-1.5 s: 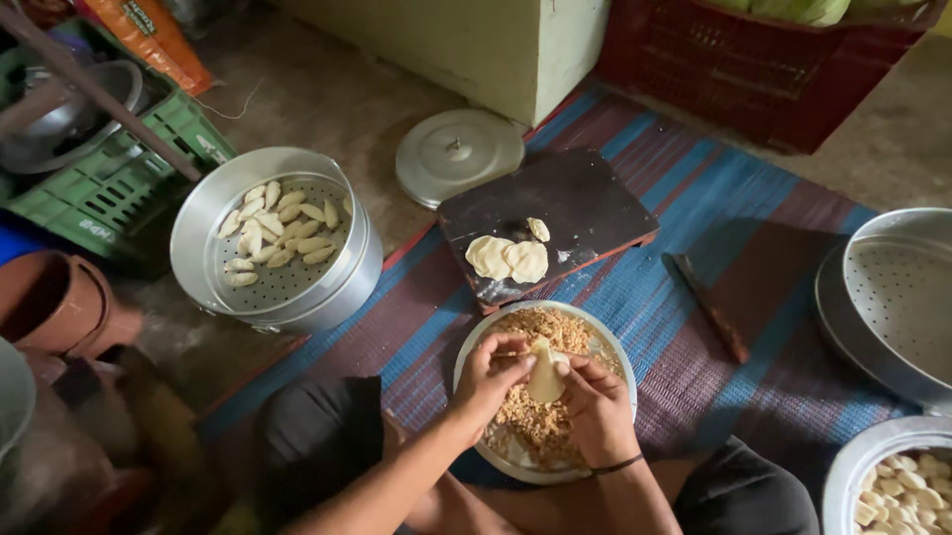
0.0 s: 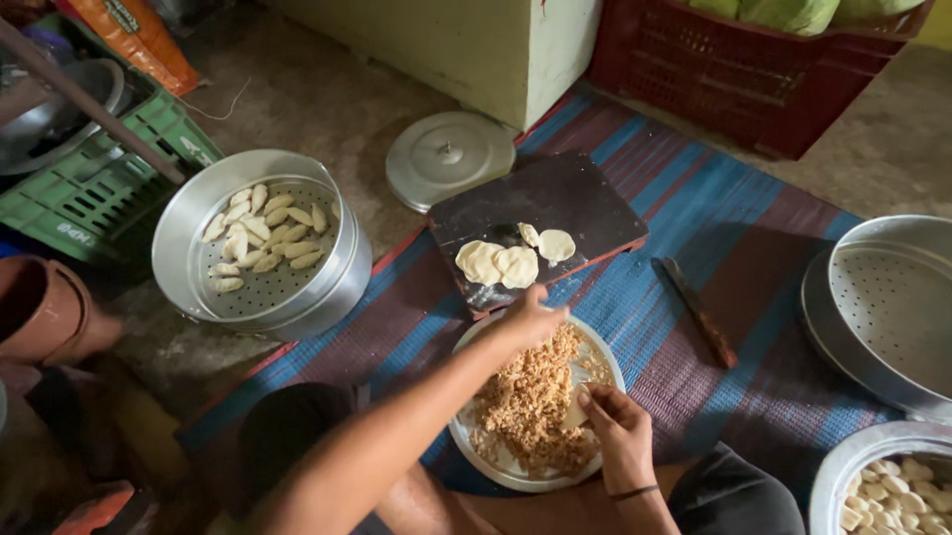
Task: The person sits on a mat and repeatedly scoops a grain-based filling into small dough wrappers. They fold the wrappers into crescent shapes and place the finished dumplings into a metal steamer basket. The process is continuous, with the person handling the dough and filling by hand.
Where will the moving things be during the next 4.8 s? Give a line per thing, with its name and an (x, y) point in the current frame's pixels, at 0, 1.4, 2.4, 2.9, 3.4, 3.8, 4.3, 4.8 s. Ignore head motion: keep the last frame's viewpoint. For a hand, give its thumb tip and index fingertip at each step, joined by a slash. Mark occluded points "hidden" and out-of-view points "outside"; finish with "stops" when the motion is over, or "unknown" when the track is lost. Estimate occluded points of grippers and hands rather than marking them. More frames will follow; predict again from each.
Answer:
round dough wrapper: hidden (532, 371) (487, 216) stops
dough wrapper / crescent dumpling: (577, 409) (533, 384) (476, 261) (528, 373) (517, 365) (537, 367) (533, 358) (483, 362)
left hand: (565, 314)/(545, 301) (526, 381)/(528, 372) (478, 258)/(476, 252) (541, 363)/(543, 364) (524, 349)/(521, 343) (544, 351)/(543, 351) (540, 358)/(540, 352) (481, 350)/(482, 340)
right hand: (585, 397)/(582, 391) (550, 385)/(547, 373) (615, 385)/(606, 387) (570, 411)/(570, 388) (728, 414)/(732, 401) (734, 400)/(737, 389) (752, 389)/(755, 381) (687, 290)/(688, 282)

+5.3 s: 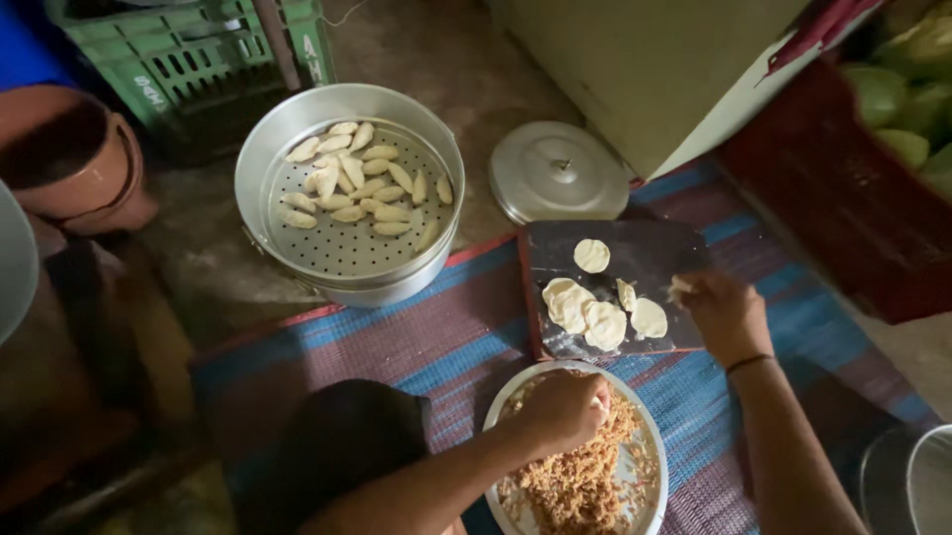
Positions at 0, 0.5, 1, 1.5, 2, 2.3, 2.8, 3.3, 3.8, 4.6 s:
dough wrapper / crescent dumpling: (598, 401) (599, 427) (594, 395) (597, 413) (583, 423) (584, 438) (621, 481) (616, 459) (610, 473) (605, 453)
left hand: (594, 417)/(599, 412) (604, 419)/(606, 413) (586, 395)/(594, 375) (595, 415)/(606, 397) (584, 422)/(593, 411) (578, 443)/(596, 425) (602, 471)/(625, 467) (620, 462)/(623, 455) (613, 474)/(627, 467) (615, 451)/(618, 442)
right hand: (683, 289)/(680, 276) (655, 223)/(657, 217) (666, 323)/(674, 309) (647, 500)/(653, 476) (597, 529)/(602, 518) (655, 506)/(651, 484) (653, 505)/(651, 475) (662, 509)/(658, 492) (641, 486)/(638, 473) (639, 499)/(640, 475)

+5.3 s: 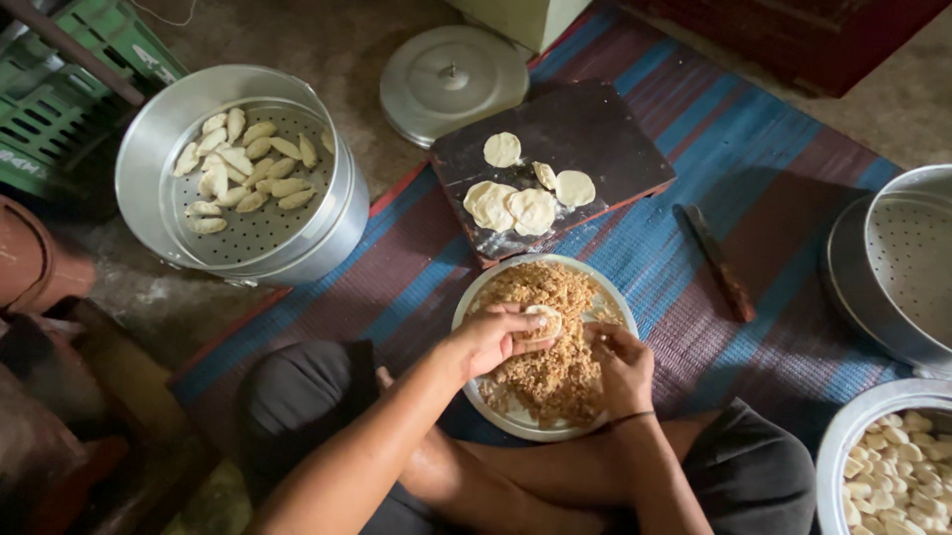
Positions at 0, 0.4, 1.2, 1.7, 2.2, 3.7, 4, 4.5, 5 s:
dough wrapper / crescent dumpling: (538, 322) (544, 327) (535, 338) (526, 342) (534, 345) (539, 344) (541, 347) (546, 344) (572, 319)
left hand: (537, 320)/(547, 313) (538, 318)/(556, 321) (543, 333)/(548, 329) (534, 327)/(544, 330) (535, 347)/(551, 339) (534, 332)/(552, 333) (535, 352)/(558, 337) (535, 348)/(557, 322) (570, 340)/(568, 299)
right hand: (590, 339)/(584, 323) (567, 349)/(564, 333) (566, 340)/(566, 333) (556, 350)/(551, 333) (564, 346)/(560, 339) (558, 352)/(548, 339) (556, 352)/(550, 338) (561, 343)/(555, 336) (590, 323)/(587, 315)

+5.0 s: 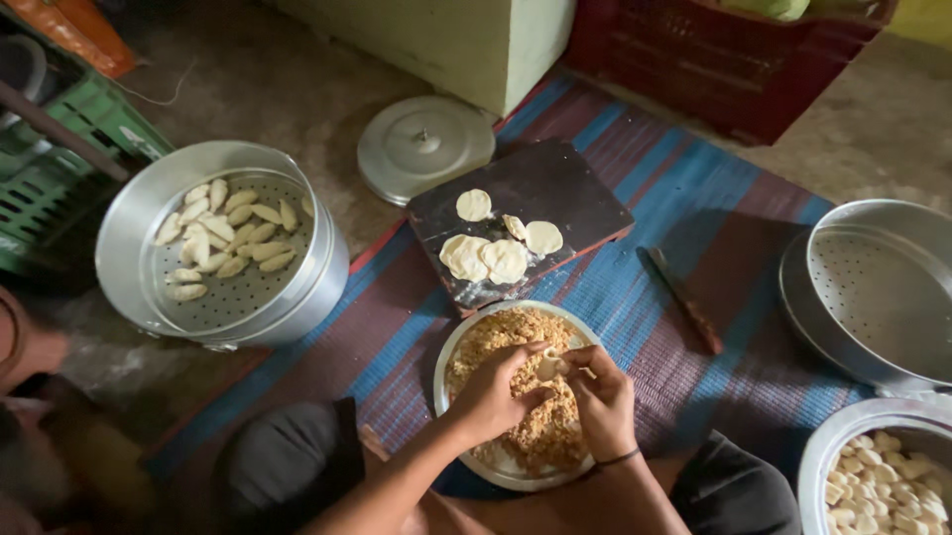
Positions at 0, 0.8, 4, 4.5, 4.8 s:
dough wrapper / crescent dumpling: (549, 367) (558, 341) hidden (263, 292) (263, 292)
left hand: (547, 388)/(543, 348) (563, 368)/(571, 337) (258, 251)/(249, 228) (497, 248)/(492, 244) (506, 249)/(505, 245)
right hand: (567, 370)/(563, 362) (579, 358)/(584, 350) unknown

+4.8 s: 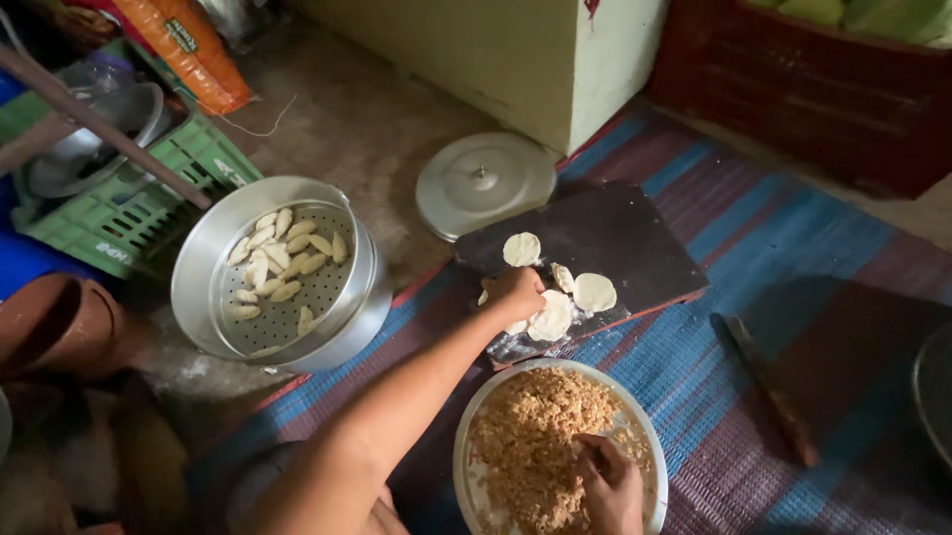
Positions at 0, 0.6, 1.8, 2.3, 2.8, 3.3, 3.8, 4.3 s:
round dough wrapper: (506, 305) (505, 270) (532, 439) (523, 438) (513, 424) (529, 331) stops
round dough wrapper: hidden (505, 272) (540, 440) (535, 439) (570, 442) (612, 478) (555, 465) (542, 468)
left hand: (541, 302)/(543, 296) (509, 290)/(510, 280) (522, 442)/(519, 430) (513, 427)/(518, 427) (488, 403)/(502, 399) (518, 351)/(521, 355) (534, 463)/(539, 460) (531, 468)/(536, 466)
right hand: (581, 454)/(578, 438) (581, 452)/(577, 437) (557, 448)/(550, 441) (562, 442)/(554, 433) (592, 448)/(587, 432) (624, 479)/(622, 477) (583, 473)/(590, 448) (570, 469)/(562, 461)

